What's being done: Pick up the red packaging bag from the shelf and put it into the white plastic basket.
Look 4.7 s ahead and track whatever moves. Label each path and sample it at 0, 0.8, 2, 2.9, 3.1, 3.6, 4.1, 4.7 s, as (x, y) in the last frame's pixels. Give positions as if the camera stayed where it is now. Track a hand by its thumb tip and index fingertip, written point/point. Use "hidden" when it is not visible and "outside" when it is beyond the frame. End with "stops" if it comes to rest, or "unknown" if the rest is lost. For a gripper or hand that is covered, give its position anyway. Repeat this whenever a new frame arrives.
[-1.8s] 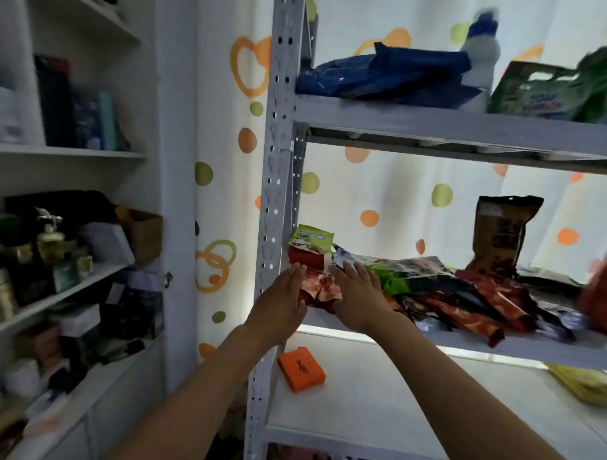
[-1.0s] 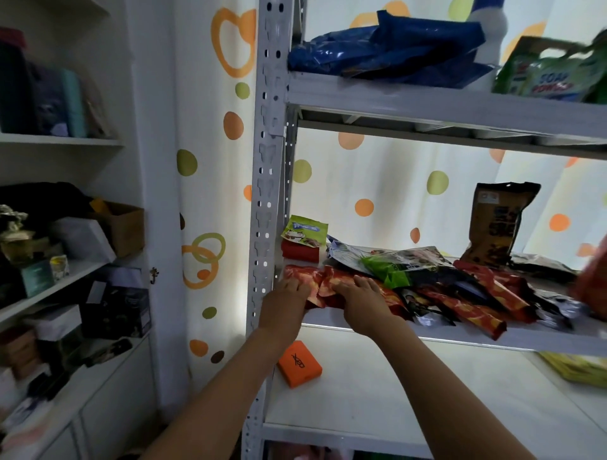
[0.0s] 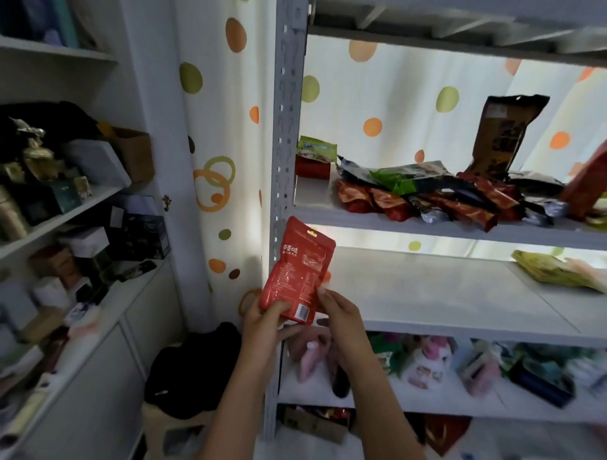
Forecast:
small red snack pouch with yellow circles: (298, 270) (329, 344) (404, 361) (318, 190) (317, 196) (318, 195) stops
small red snack pouch with yellow circles: (354, 196) (354, 196) (354, 196) (354, 196) (350, 196) (347, 194) (353, 194) (403, 269)
left hand: (290, 302)/(285, 290) (312, 373)/(297, 342) (437, 382)/(414, 368) (330, 201)/(324, 189) (316, 194)/(314, 193) (330, 204)/(316, 184) (352, 210)/(351, 203) (414, 288)/(398, 279)
right hand: (318, 286)/(310, 291) (335, 368)/(339, 360) (451, 382)/(447, 367) (357, 199)/(352, 196) (371, 194)/(364, 196) (367, 196)/(360, 198) (381, 203)/(374, 202) (432, 313)/(432, 300)

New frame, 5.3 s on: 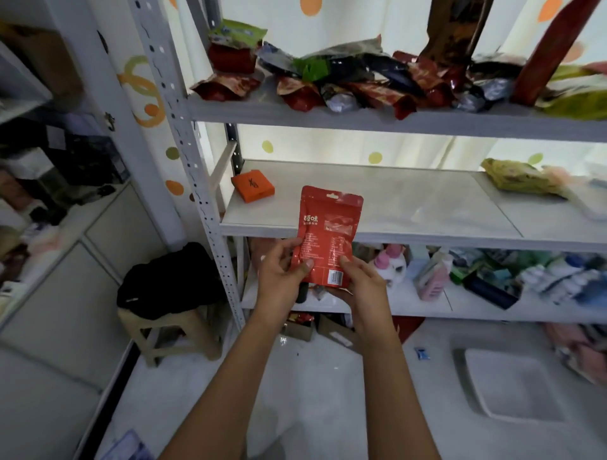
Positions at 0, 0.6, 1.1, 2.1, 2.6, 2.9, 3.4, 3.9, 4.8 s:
small red snack pouch with yellow circles: (326, 237) (327, 264) (337, 260) (333, 204) (255, 93) (252, 71) (263, 95) (260, 88) (260, 88)
small red snack pouch with yellow circles: (299, 94) (299, 94) (299, 94) (299, 94) (299, 94) (299, 94) (288, 82) (285, 83) (320, 170)
left hand: (313, 259)/(304, 242) (315, 279)/(316, 269) (332, 264)/(343, 271) (320, 232)/(306, 205) (229, 105)/(221, 81) (222, 79)/(215, 53) (226, 76)/(234, 77) (246, 84)/(237, 59) (319, 196)/(298, 177)
right hand: (340, 259)/(336, 257) (334, 286)/(335, 279) (352, 285)/(355, 273) (346, 236)/(356, 218) (264, 108)/(270, 87) (254, 86)/(247, 82) (301, 98)/(296, 100) (303, 83)/(296, 82) (329, 211)/(330, 201)

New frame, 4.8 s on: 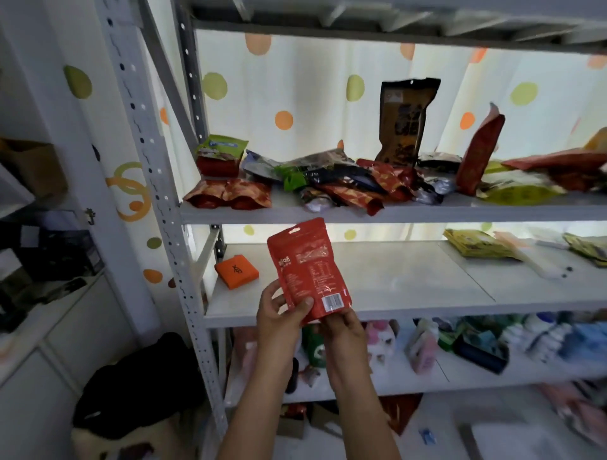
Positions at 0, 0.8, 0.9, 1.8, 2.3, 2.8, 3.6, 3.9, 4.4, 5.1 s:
small red snack pouch with yellow circles: (309, 270) (339, 336) (353, 336) (321, 279) (268, 230) (263, 204) (268, 193) (264, 193) (269, 196) (269, 196)
left hand: (312, 298)/(290, 279) (342, 373)/(319, 347) (350, 373)/(327, 349) (308, 313)/(307, 299) (254, 252)/(262, 252) (253, 190)/(256, 205) (258, 197)/(267, 191) (241, 183)/(245, 187) (215, 172)/(223, 174) (214, 167)/(215, 172)
right hand: (322, 310)/(322, 300) (354, 375)/(348, 362) (364, 374)/(361, 365) (318, 322)/(318, 300) (273, 270)/(270, 240) (274, 202)/(264, 189) (279, 189)/(270, 188) (274, 188)/(268, 187) (236, 162)/(230, 161) (224, 160)/(223, 156)

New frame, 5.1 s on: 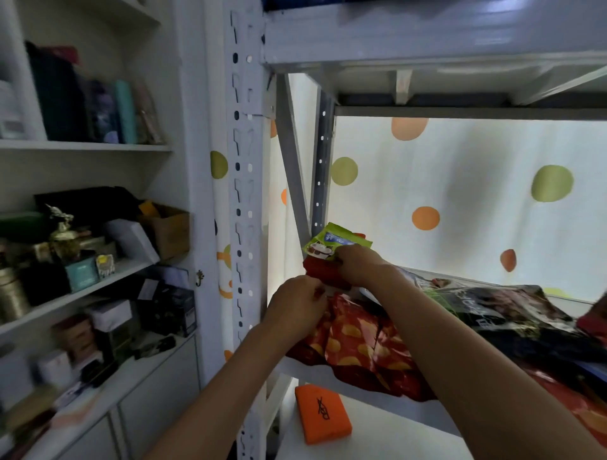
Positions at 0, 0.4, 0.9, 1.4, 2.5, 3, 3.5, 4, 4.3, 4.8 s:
green pistachio pouch: (334, 243) (328, 230) (370, 231) (374, 356) outside outside outside outside outside outside
left hand: (323, 289)/(323, 292) (328, 286)/(333, 285) (341, 288)/(344, 308) (351, 397)/(358, 361) outside outside outside unknown
right hand: (338, 267)/(338, 259) (351, 245)/(346, 249) (410, 265)/(400, 289) outside/(399, 435) outside unknown

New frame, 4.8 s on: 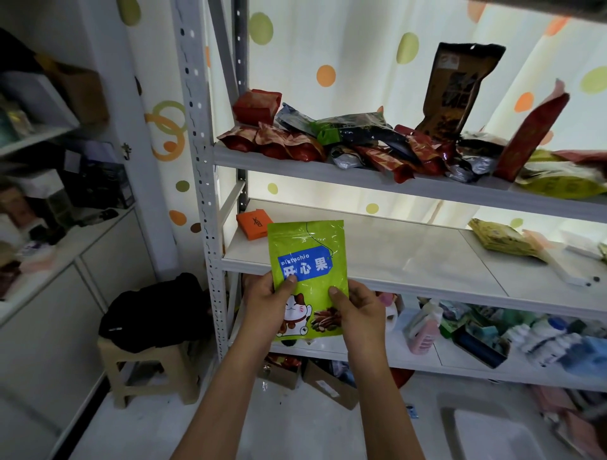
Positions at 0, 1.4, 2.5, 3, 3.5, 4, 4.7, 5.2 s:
green pistachio pouch: (308, 280) (273, 136) (261, 121) stops
tall red walnut bag: (257, 107) (257, 107) (257, 107) (257, 105) (259, 92) (277, 51) (270, 78) (303, 143)
left hand: (297, 271)/(303, 266) (250, 151)/(255, 133) (257, 101)/(259, 102) (255, 98)/(250, 105) (251, 76)/(245, 78) (257, 50)/(260, 50) (213, 96)/(206, 93) (238, 173)/(230, 167)
right hand: (331, 291)/(330, 281) (302, 169)/(301, 158) (283, 97)/(287, 95) (265, 93)/(268, 97) (269, 76)/(273, 71) (290, 59)/(289, 52) (265, 104)/(266, 99) (247, 135)/(289, 140)

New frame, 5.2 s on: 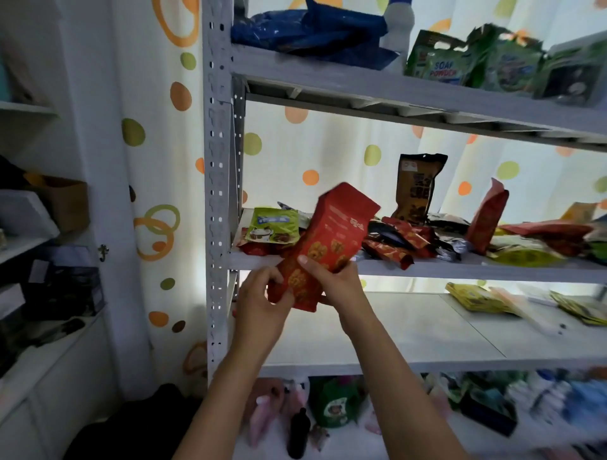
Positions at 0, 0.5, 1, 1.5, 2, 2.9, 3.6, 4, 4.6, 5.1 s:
tall red walnut bag: (324, 247) (351, 354) (347, 412) (358, 433) (356, 433) (338, 326) (294, 178) (268, 168) (253, 198) (261, 201)
left hand: (288, 290)/(284, 286) (294, 376)/(303, 377) (352, 450)/(340, 434) outside/(355, 459) outside/(367, 448) (338, 329)/(347, 328) (279, 187)/(271, 188) (263, 175)/(253, 173) (255, 192)/(246, 192) (279, 202)/(272, 205)
right hand: (298, 256)/(323, 250) (345, 367)/(349, 359) (378, 448)/(366, 437) outside/(384, 457) (420, 438)/(389, 444) (399, 331)/(398, 338) (317, 167)/(318, 168) (291, 171)/(287, 170) (299, 202)/(301, 202) (295, 221)/(295, 215)

